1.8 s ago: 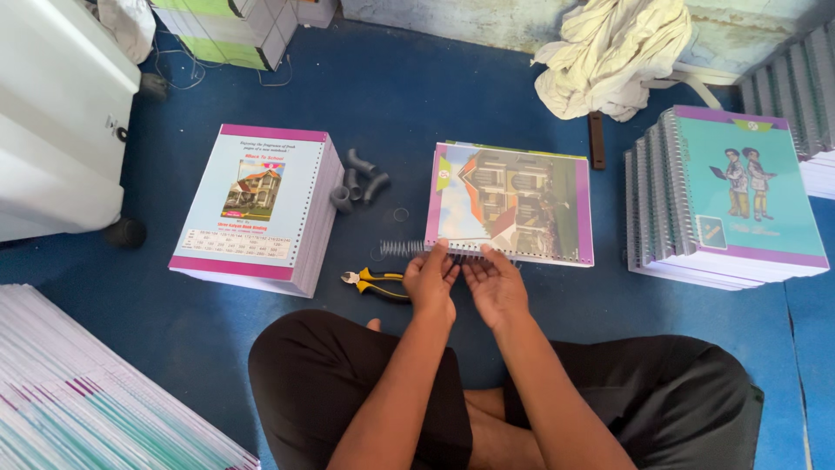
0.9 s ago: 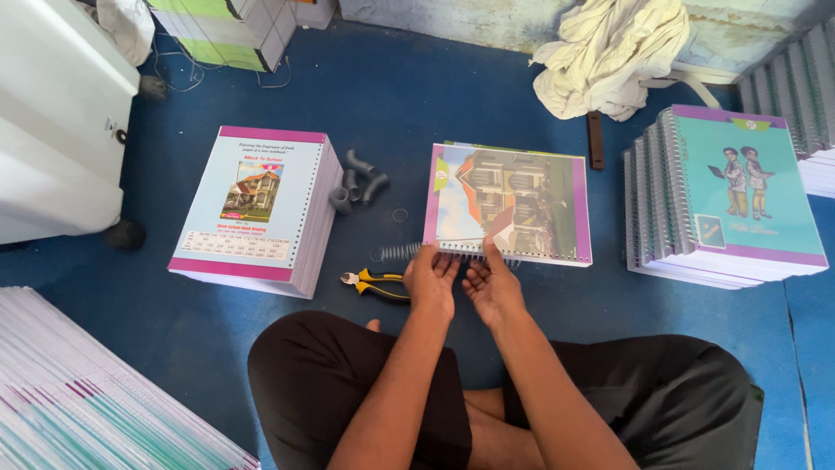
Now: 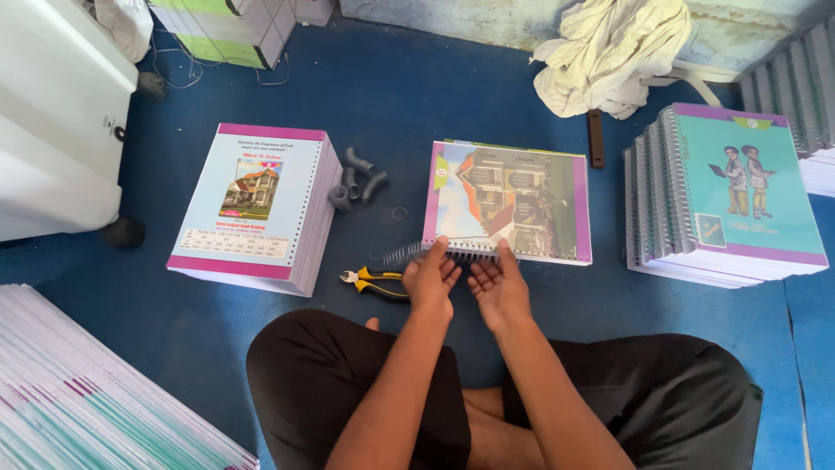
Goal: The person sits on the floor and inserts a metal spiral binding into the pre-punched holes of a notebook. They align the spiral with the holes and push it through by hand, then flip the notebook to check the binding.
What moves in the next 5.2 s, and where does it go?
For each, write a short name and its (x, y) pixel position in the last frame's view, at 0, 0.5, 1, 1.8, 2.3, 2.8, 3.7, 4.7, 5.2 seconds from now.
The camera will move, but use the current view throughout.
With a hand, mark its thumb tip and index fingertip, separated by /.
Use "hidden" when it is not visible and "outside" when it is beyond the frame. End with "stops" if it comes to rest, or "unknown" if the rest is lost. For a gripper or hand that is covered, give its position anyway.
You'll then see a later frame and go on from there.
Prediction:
right hand: (505, 245)/(491, 255) (525, 240)/(502, 253) (503, 250)/(504, 254) (500, 242)/(491, 257) (495, 252)/(495, 253) (493, 255)/(499, 246) (530, 240)/(504, 252) (513, 251)/(512, 245) (517, 241)/(502, 249)

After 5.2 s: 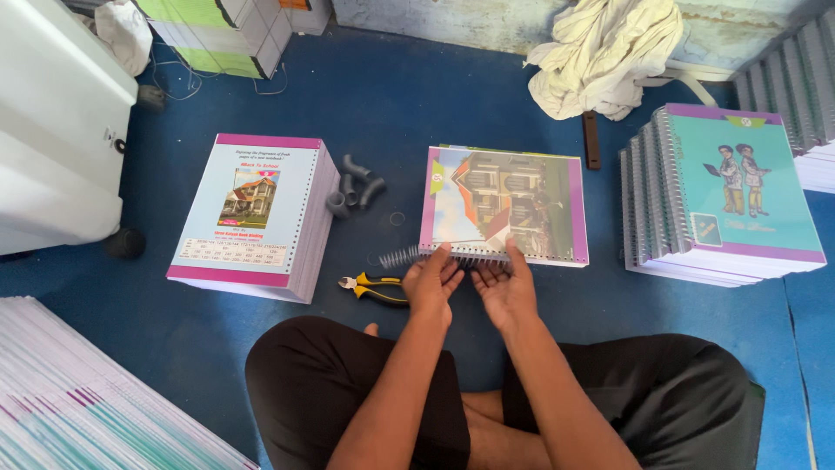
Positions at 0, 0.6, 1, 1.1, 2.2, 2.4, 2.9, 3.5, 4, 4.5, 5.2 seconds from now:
right hand: (511, 245)/(497, 253) (505, 239)/(492, 262) (489, 256)/(491, 256) (493, 251)/(490, 259) (495, 254)/(493, 249) (493, 250)/(491, 257) (525, 253)/(510, 249) (530, 248)/(505, 264) (521, 248)/(510, 259) (499, 255)/(505, 247) (497, 256)/(500, 255)

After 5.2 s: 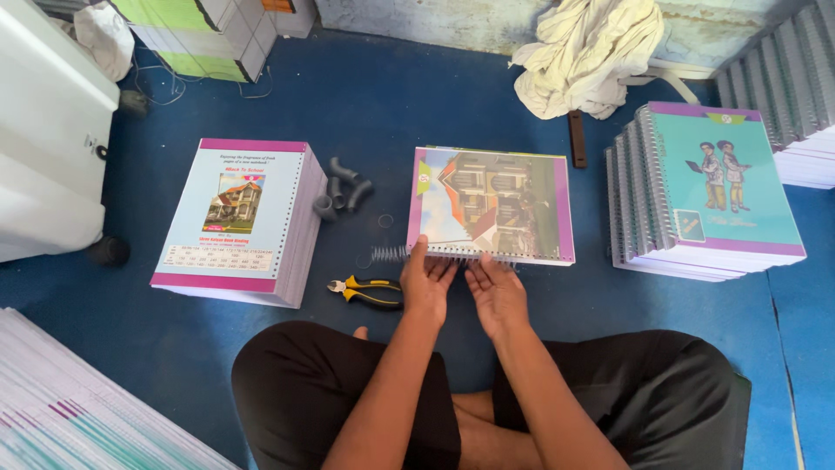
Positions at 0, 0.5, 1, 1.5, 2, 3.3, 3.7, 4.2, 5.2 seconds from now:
left hand: (423, 244)/(431, 246) (425, 240)/(429, 255) (443, 249)/(439, 256) (425, 250)/(429, 249) (416, 248)/(423, 246) (424, 250)/(428, 247) (427, 242)/(428, 257) (421, 255)/(412, 254) (422, 242)/(420, 255)
right hand: (487, 257)/(490, 257) (482, 258)/(486, 247) (486, 253)/(478, 255) (493, 247)/(485, 262) (523, 250)/(502, 260) (493, 255)/(495, 258) (501, 254)/(495, 253) (504, 246)/(494, 257) (508, 254)/(499, 251)

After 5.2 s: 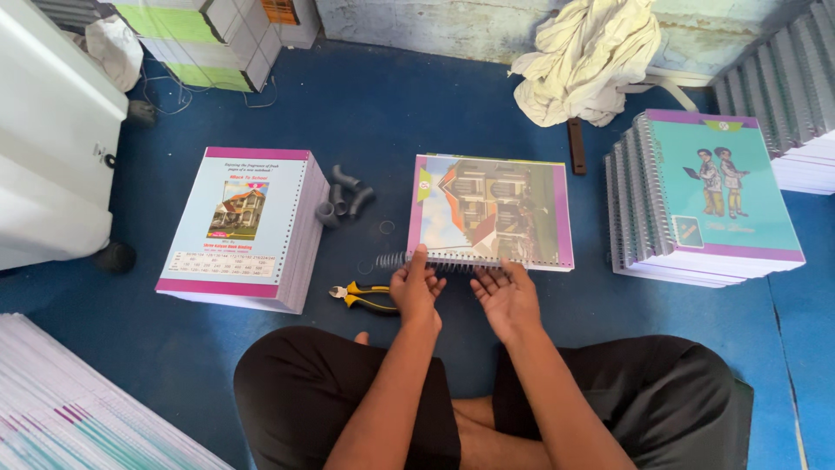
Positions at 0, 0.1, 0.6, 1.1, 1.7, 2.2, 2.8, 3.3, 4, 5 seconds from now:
right hand: (506, 259)/(498, 257) (510, 263)/(499, 257) (526, 260)/(509, 262) (534, 258)/(510, 262) (531, 257)/(504, 270) (527, 257)/(504, 264) (528, 251)/(503, 272) (525, 259)/(506, 261) (517, 260)/(509, 255) (502, 264)/(498, 271)

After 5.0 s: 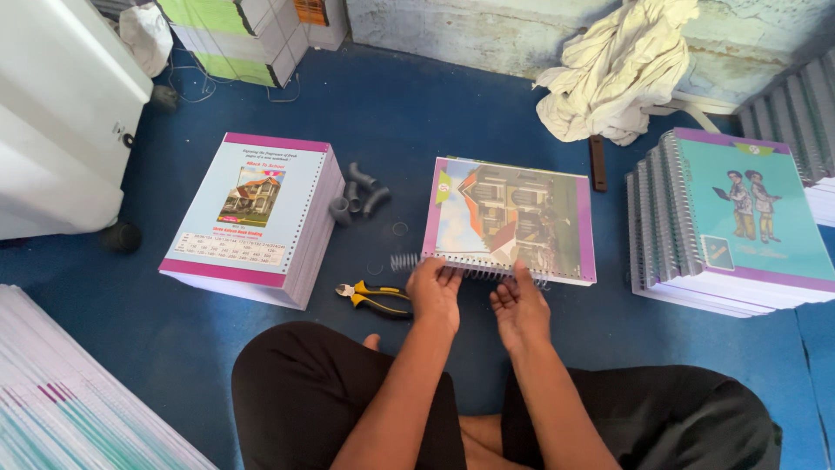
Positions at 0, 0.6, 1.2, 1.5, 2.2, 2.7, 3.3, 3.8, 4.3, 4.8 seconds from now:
left hand: (437, 255)/(437, 251) (434, 253)/(439, 251) (429, 249)/(439, 258) (426, 258)/(430, 254) (427, 247)/(442, 251) (453, 249)/(448, 265) (447, 255)/(440, 264) (437, 264)/(435, 258) (434, 249)/(438, 260) (438, 251)/(434, 261)
right hand: (519, 263)/(513, 272) (506, 267)/(504, 271) (499, 275)/(500, 270) (507, 264)/(498, 277) (554, 272)/(527, 277) (533, 275)/(532, 263) (529, 276)/(518, 269) (521, 266)/(512, 280) (509, 274)/(509, 268) (512, 269)/(506, 264)

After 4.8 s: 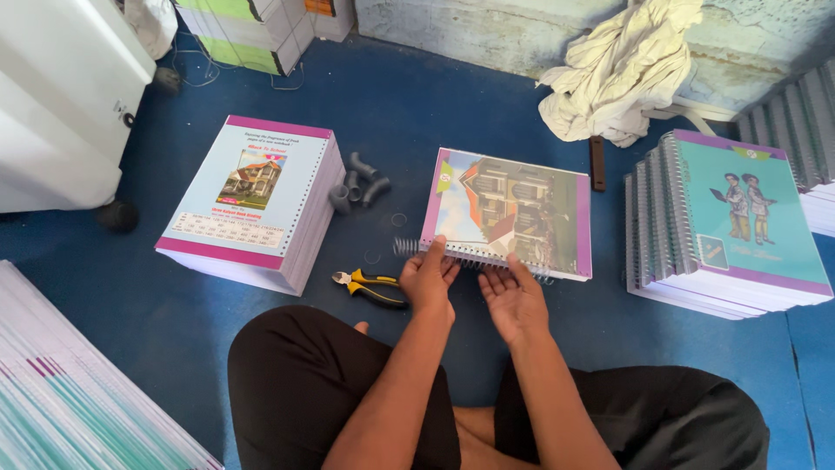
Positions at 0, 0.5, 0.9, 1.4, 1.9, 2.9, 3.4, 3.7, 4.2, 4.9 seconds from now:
right hand: (513, 258)/(508, 255) (509, 254)/(500, 268) (495, 263)/(498, 256) (507, 255)/(499, 254) (507, 252)/(497, 266) (558, 270)/(534, 263) (553, 259)/(528, 271) (562, 258)/(532, 268) (551, 256)/(533, 271) (519, 258)/(514, 266)

